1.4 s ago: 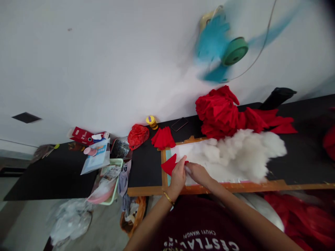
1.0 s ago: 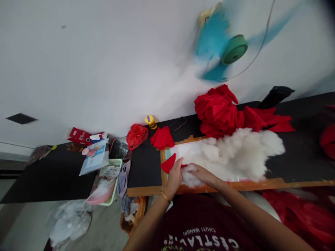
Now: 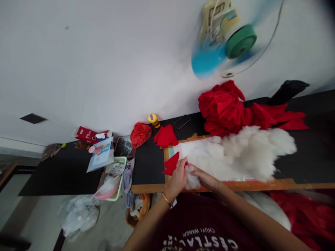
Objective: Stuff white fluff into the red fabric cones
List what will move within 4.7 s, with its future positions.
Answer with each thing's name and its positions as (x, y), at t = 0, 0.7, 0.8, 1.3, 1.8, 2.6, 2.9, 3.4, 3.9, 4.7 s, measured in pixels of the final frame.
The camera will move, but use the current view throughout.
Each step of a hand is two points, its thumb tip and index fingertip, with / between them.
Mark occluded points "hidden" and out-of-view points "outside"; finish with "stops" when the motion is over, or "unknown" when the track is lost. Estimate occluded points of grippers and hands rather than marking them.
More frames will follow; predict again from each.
red fabric cone: (186, 165) (181, 163) (181, 162) (168, 158) (171, 157) (175, 153) (176, 157) (173, 154) (176, 157) (179, 158)
wad of white fluff: (192, 179) (188, 178) (188, 178) (179, 163) (178, 162) (180, 164) (184, 162) (180, 160) (185, 166) (192, 164)
left hand: (185, 169)/(187, 158) (194, 187)/(203, 177) (181, 180)/(178, 168) (166, 152)/(169, 149) (168, 152)/(172, 150) (176, 149)/(184, 149) (175, 151)/(179, 151) (172, 153)/(176, 152) (181, 157)/(183, 157) (183, 162)/(181, 159)

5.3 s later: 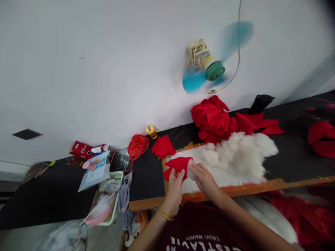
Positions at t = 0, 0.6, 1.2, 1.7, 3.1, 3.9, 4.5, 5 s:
red fabric cone: (180, 165) (172, 165) (168, 164) (171, 164) (166, 163) (175, 171) stops
wad of white fluff: (191, 169) (183, 170) (175, 170) (181, 178) (170, 174) hidden hidden hidden
left hand: (184, 170)/(181, 166) (182, 166)/(175, 159) (165, 159)/(173, 159) (178, 165)/(179, 163) (160, 155)/(166, 158) (176, 163)/(179, 161) (169, 158)/(172, 159) (175, 164)/(173, 161)
right hand: (196, 175)/(185, 167) (182, 178)/(171, 174) (183, 177)/(178, 170) (181, 183)/(176, 181) (176, 177)/(168, 171) (180, 179)/(175, 180) (180, 178)/(175, 178) (184, 181)/(180, 183)

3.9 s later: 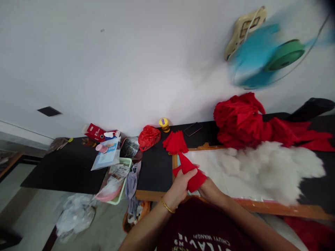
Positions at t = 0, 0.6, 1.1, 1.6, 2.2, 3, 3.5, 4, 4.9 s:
left hand: (197, 169)/(198, 166) (187, 161)/(190, 161) (195, 169)/(190, 163) (194, 168)/(191, 162) (185, 162)/(193, 162) (190, 164)/(193, 164) (194, 170)/(192, 164) (190, 170)/(188, 165) (199, 170)/(189, 160)

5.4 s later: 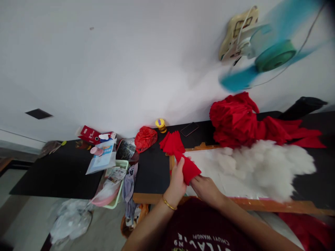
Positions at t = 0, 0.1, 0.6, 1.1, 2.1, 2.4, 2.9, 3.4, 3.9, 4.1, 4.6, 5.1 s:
red fabric cone: (189, 169) (190, 167) (189, 174) (185, 180) (170, 173) (170, 176) (169, 173) (175, 170) (180, 172) (182, 175) (180, 177) (180, 169)
wad of white fluff: hidden hidden hidden hidden (175, 179) (172, 182) (172, 174) (179, 172) (186, 179) (187, 182) (185, 179) (184, 173)
left hand: (184, 158)/(186, 157) (191, 163)/(188, 160) (180, 165)/(184, 160) (188, 172)/(181, 169) (162, 163)/(168, 165) (166, 167)/(169, 169) (163, 164)/(169, 164) (172, 165)/(176, 166) (178, 166)/(183, 165) (180, 171)/(183, 169) (176, 173)/(179, 171) (180, 170)/(183, 171)
right hand: (194, 182)/(189, 182) (195, 182)/(193, 184) (196, 184)/(191, 185) (189, 189)/(182, 187) (184, 185)/(179, 181) (173, 186)/(168, 180) (186, 183)/(182, 179) (183, 182)/(179, 177) (186, 171)/(185, 170) (187, 172)/(186, 173) (188, 171)/(188, 173) (187, 188)/(179, 181)

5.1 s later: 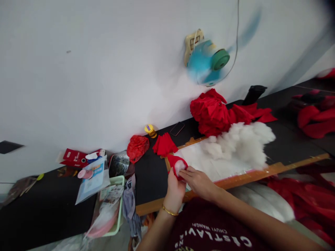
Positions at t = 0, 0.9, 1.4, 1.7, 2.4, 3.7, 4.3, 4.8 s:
red fabric cone: (176, 164) (179, 164) (177, 166) (179, 167) (179, 164) (175, 164) (178, 164) (187, 170)
left hand: (176, 165)/(178, 165) (184, 164)/(175, 157) (170, 160)/(176, 158) (171, 161)/(178, 157) (169, 161)/(171, 155) (173, 159)/(177, 158) (175, 161)/(174, 156) (194, 171)/(190, 167)
right hand: (185, 179)/(177, 175) (187, 167)/(188, 172) (185, 167)/(182, 169) (182, 167)/(177, 169) (183, 173)/(179, 170) (186, 167)/(182, 165) (189, 172)/(184, 171) (191, 171)/(192, 172)

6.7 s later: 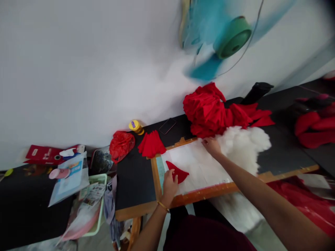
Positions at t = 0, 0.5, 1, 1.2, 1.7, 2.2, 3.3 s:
red fabric cone: (177, 173) (171, 168) (174, 171) (177, 173) (178, 172) (184, 170) (161, 177)
small tuft of white fluff: (202, 145) (192, 170) (189, 178) (193, 180) (195, 178) (185, 175) hidden
left hand: (175, 175)/(176, 170) (187, 168)/(185, 170) (189, 177)/(188, 179) (182, 187)/(182, 180) (178, 182)/(181, 178) (179, 174)/(182, 173) (153, 170)/(151, 162)
right hand: (203, 142)/(203, 142) (193, 167)/(195, 168) (190, 182)/(187, 178) (198, 178)/(197, 175) (200, 180)/(199, 181) (187, 176)/(187, 176) unknown

